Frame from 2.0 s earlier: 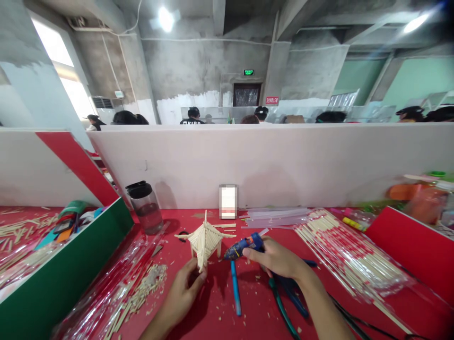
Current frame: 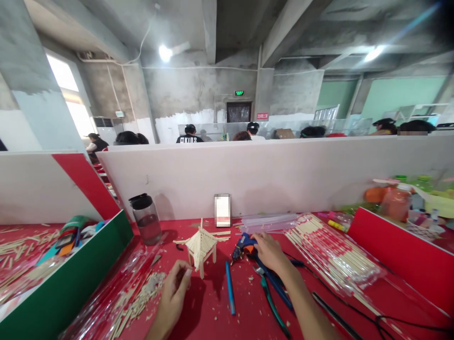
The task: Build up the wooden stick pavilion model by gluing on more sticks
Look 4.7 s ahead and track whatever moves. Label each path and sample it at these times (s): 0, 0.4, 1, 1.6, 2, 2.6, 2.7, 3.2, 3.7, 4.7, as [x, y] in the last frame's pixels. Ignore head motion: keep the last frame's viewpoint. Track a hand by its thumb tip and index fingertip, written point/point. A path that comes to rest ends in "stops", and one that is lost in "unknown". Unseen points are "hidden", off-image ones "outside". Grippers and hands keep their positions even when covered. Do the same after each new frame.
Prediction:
right hand: [258, 245]/[251, 240] [242, 246]/[237, 241] [205, 273]/[203, 271] [233, 244]/[236, 252] [278, 213]/[279, 219] [236, 244]/[238, 249] [229, 251]/[228, 255] [205, 274]/[202, 272] [202, 270]/[201, 269] [228, 314]/[241, 319]

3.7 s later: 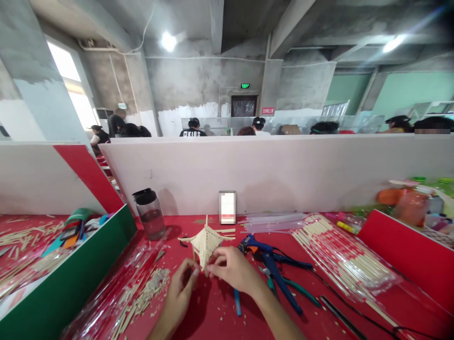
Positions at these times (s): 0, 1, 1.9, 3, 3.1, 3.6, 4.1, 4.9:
left hand: [200, 268]/[199, 276] [197, 265]/[196, 273] [194, 281]/[194, 287] [200, 276]/[202, 263] stops
right hand: [208, 269]/[206, 268] [235, 316]/[249, 323] [198, 283]/[195, 285] [211, 265]/[209, 269] stops

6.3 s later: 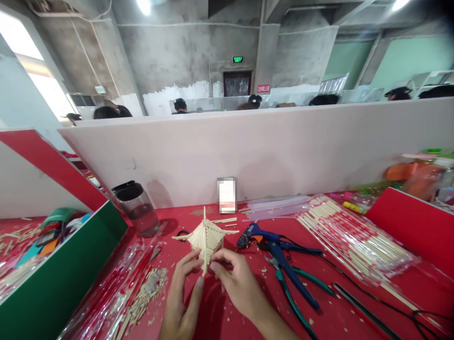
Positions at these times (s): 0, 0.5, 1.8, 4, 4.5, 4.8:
light blue pen: hidden hidden [233, 255] [239, 285] [229, 278] [229, 278]
left hand: [198, 280]/[200, 265] [196, 278]/[197, 265] [208, 278]/[212, 269] unknown
right hand: [210, 263]/[209, 268] [210, 265]/[211, 266] [218, 275]/[205, 262] [236, 276]/[237, 281] [214, 280]/[208, 270] [209, 281]/[207, 287]

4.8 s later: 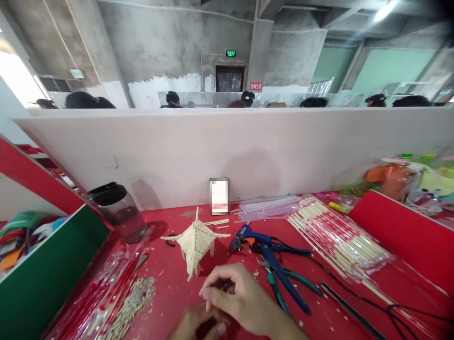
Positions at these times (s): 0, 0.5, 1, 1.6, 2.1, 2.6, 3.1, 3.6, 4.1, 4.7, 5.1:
right hand: [202, 297]/[199, 303] outside [236, 325]/[216, 338] [229, 323]/[216, 333] [227, 323]/[215, 331] [198, 329]/[193, 312] [188, 321]/[191, 299] [196, 315]/[187, 310] [197, 271]/[197, 275] [191, 264]/[196, 272] [200, 260]/[208, 269]

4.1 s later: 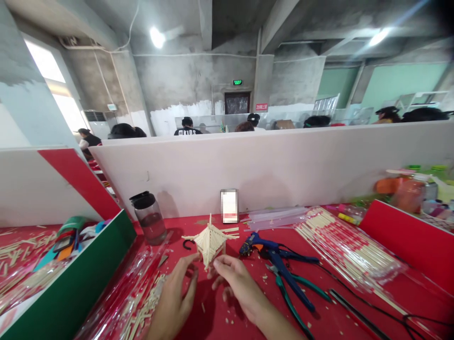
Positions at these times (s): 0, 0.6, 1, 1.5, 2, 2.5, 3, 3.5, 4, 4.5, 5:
left hand: [197, 273]/[200, 261] [205, 254]/[205, 270] [215, 252]/[212, 269] [217, 256]/[214, 274] [201, 251]/[201, 267] [207, 256]/[206, 272] [204, 255]/[206, 270] [206, 254]/[207, 267] [206, 253]/[205, 269] [207, 253]/[205, 270] [211, 253]/[208, 269]
right hand: [213, 260]/[212, 267] [208, 255]/[211, 265] [215, 253]/[221, 263] [221, 258]/[225, 264] [219, 272]/[221, 278] [215, 262]/[216, 265] [214, 256]/[216, 265] stops

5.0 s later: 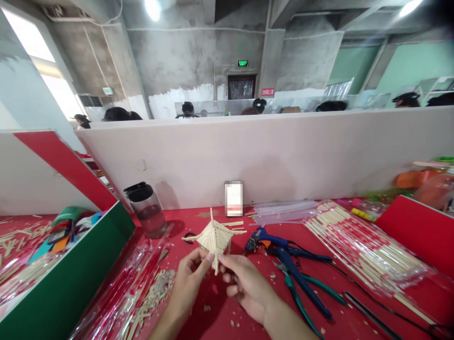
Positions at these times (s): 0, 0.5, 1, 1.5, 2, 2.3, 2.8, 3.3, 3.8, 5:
left hand: [215, 253]/[211, 270] [216, 252]/[210, 269] [215, 252]/[209, 269] [215, 251]/[207, 267] [214, 251]/[207, 266] [215, 251]/[207, 267] [213, 252]/[207, 267] [215, 252]/[208, 269] [216, 252]/[209, 269] [202, 267]/[205, 246]
right hand: [219, 255]/[222, 264] [218, 255]/[222, 262] [218, 253]/[220, 262] [217, 254]/[224, 261] [217, 252]/[222, 260] [217, 253]/[221, 259] [218, 249]/[219, 259] [215, 249]/[222, 264] [216, 249]/[224, 263] [236, 246]/[227, 231]

